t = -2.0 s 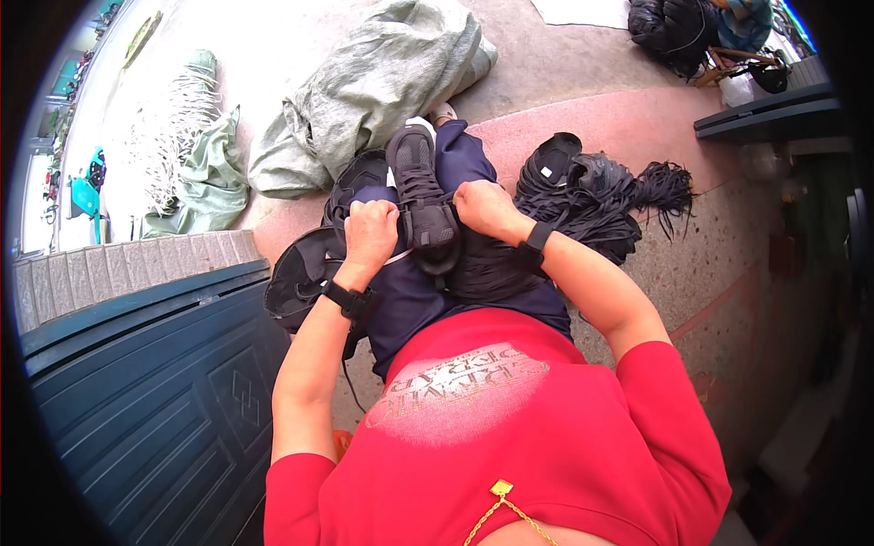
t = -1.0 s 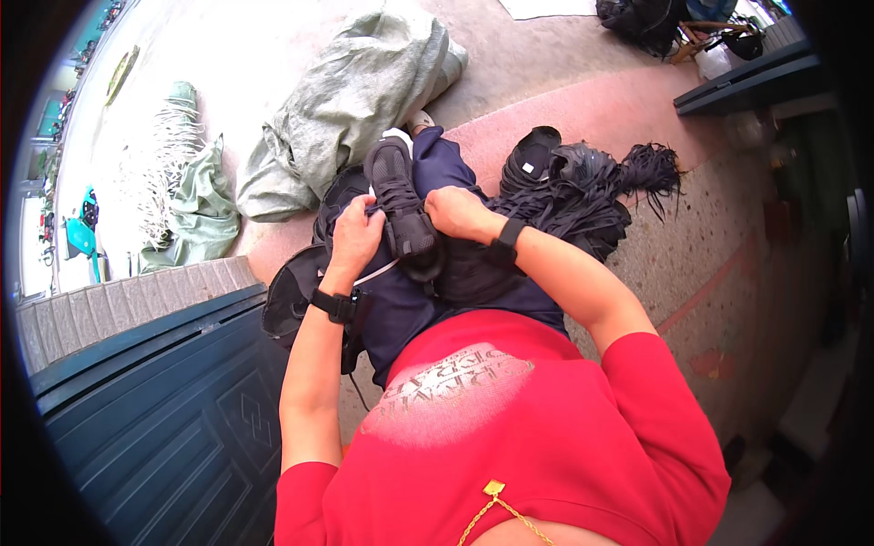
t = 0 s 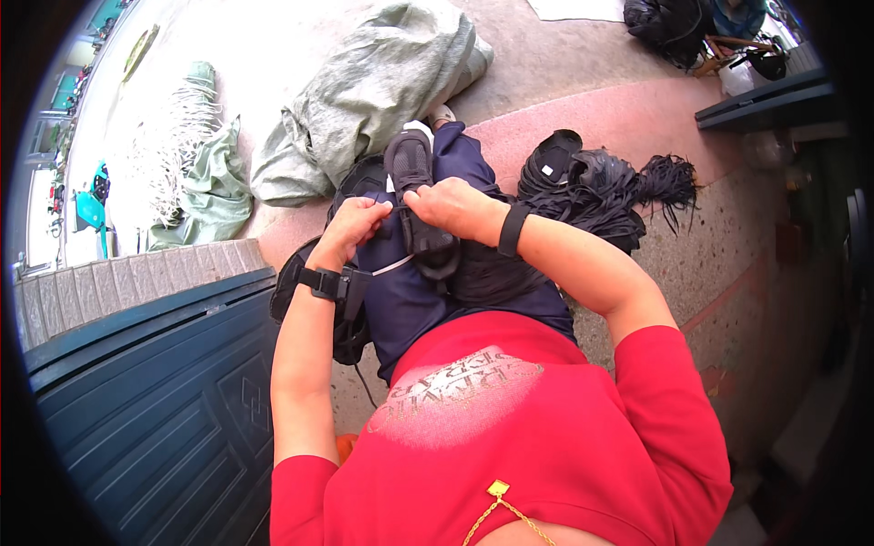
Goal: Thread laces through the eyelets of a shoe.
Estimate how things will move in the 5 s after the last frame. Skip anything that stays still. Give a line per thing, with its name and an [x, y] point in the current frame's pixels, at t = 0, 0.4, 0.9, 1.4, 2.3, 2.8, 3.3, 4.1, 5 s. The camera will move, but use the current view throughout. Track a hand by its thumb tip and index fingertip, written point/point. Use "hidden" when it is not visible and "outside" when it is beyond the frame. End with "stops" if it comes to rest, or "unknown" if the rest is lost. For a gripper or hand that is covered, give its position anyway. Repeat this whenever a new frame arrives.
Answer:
black shoelace: [406, 199] [416, 200] [411, 205] [413, 207] [420, 203] [418, 201] [418, 200] [436, 200] [422, 195]
left hand: [391, 205]/[386, 219] [398, 203]/[391, 216] [337, 206]/[331, 217] [123, 255]/[129, 254] [394, 218]/[390, 216] [401, 213]/[395, 213] [398, 228]/[391, 214] [447, 177]/[448, 158] [424, 155]/[410, 138]
right hand: [428, 209]/[422, 201] [442, 199]/[429, 184] [449, 187]/[456, 184] [459, 210]/[462, 212] [464, 206]/[464, 208] [454, 203]/[460, 213] [450, 201]/[457, 210] [445, 216]/[456, 209] [443, 198]/[440, 196]

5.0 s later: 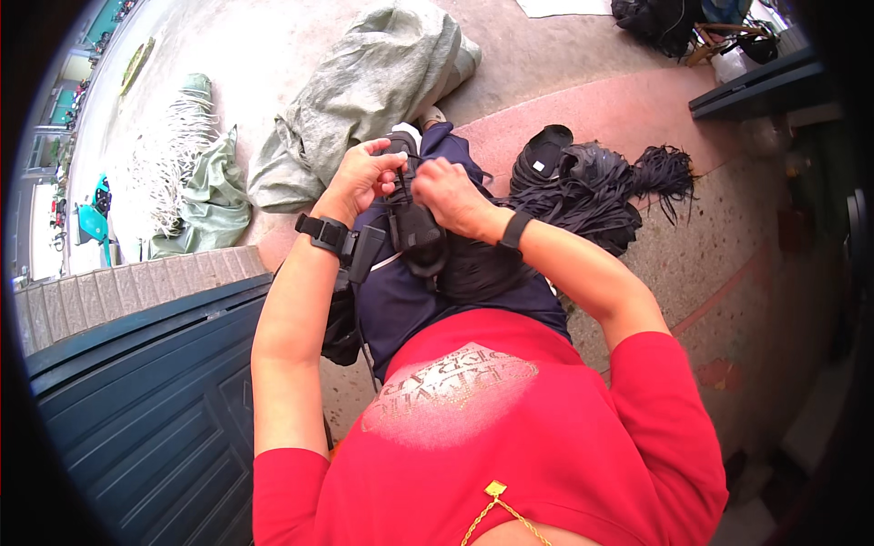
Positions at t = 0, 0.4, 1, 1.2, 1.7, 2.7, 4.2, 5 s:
black shoelace: [404, 195] [440, 194] [402, 202] [400, 199] [399, 196] [391, 199] [408, 204] [407, 201]
left hand: [404, 156]/[392, 140] [410, 166]/[407, 155] [381, 230]/[378, 228] [372, 229]/[370, 224] [379, 215]/[376, 212] [358, 212]/[357, 208] [377, 229]/[382, 227] [384, 218]/[380, 219]

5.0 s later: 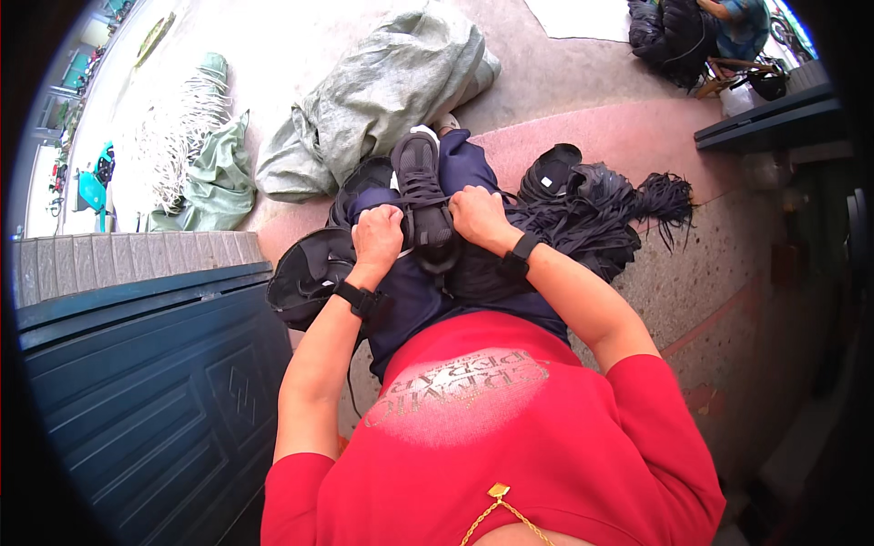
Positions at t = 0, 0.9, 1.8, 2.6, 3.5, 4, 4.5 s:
black shoe upper: [425, 201] [426, 200] [426, 203] [426, 203] [434, 212] [432, 249] [430, 211]
black shoelace: [425, 199] [425, 197] [421, 198] [423, 199] [467, 183] [423, 115] [462, 151]
left hand: [400, 213]/[395, 214] [397, 196]/[394, 182] [392, 201]/[392, 186] [387, 196]/[388, 180] [436, 194]/[436, 192] [438, 186]/[440, 187] [441, 199]/[446, 188]
right hand: [456, 210]/[456, 212] [453, 214]/[451, 213] [457, 156]/[458, 157] [516, 150]/[533, 169] [547, 86]/[546, 111] [432, 59]/[489, 116] [675, 0]/[696, 39]

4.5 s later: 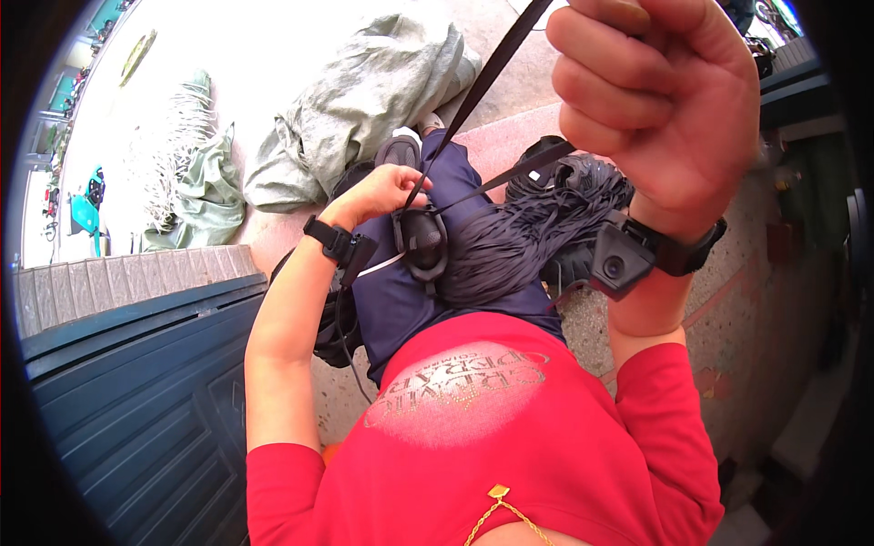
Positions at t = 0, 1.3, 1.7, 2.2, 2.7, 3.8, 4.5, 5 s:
black shoelace: [434, 157] [408, 163] [397, 206] [403, 209] [412, 213] [407, 210] [403, 208] [408, 203]
left hand: [423, 203]/[428, 191] [424, 226]/[433, 229] [225, 180]/[227, 171] [226, 190]/[235, 190] [379, 237]/[380, 236] [391, 239]/[382, 231] [389, 244]/[389, 237] [424, 229]/[425, 225]
right hand: outside/[660, 19] outside [569, 101]/[563, 109] [446, 218]/[450, 218] [446, 217]/[450, 216] [444, 221]/[450, 221] [437, 226]/[439, 226] [439, 221]/[438, 210]

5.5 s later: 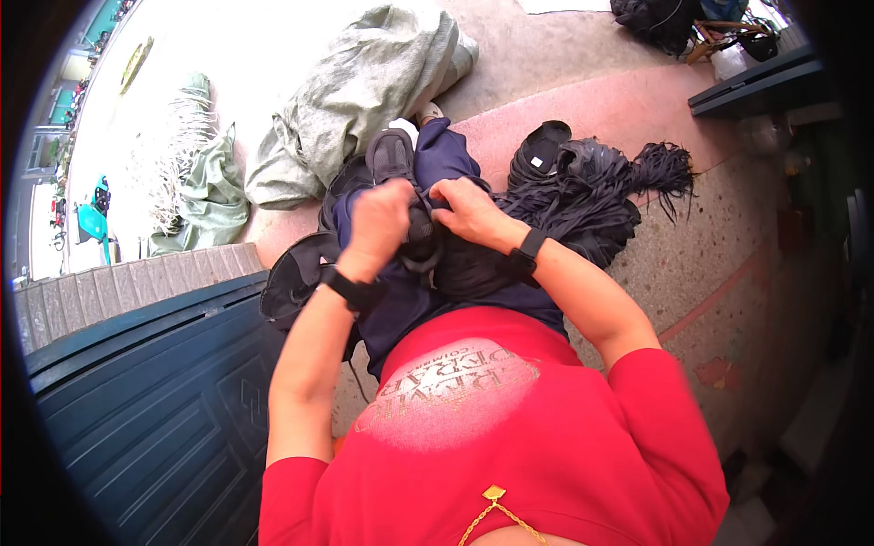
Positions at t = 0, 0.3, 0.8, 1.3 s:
black shoelace: [417, 195] [398, 191] [393, 197] [393, 197]
left hand: [407, 192]/[406, 192] [384, 142]/[384, 140] [321, 185]/[309, 170] [274, 290]/[268, 288]
right hand: [440, 210]/[437, 195] [461, 221]/[462, 218] [458, 261]/[465, 255] outside

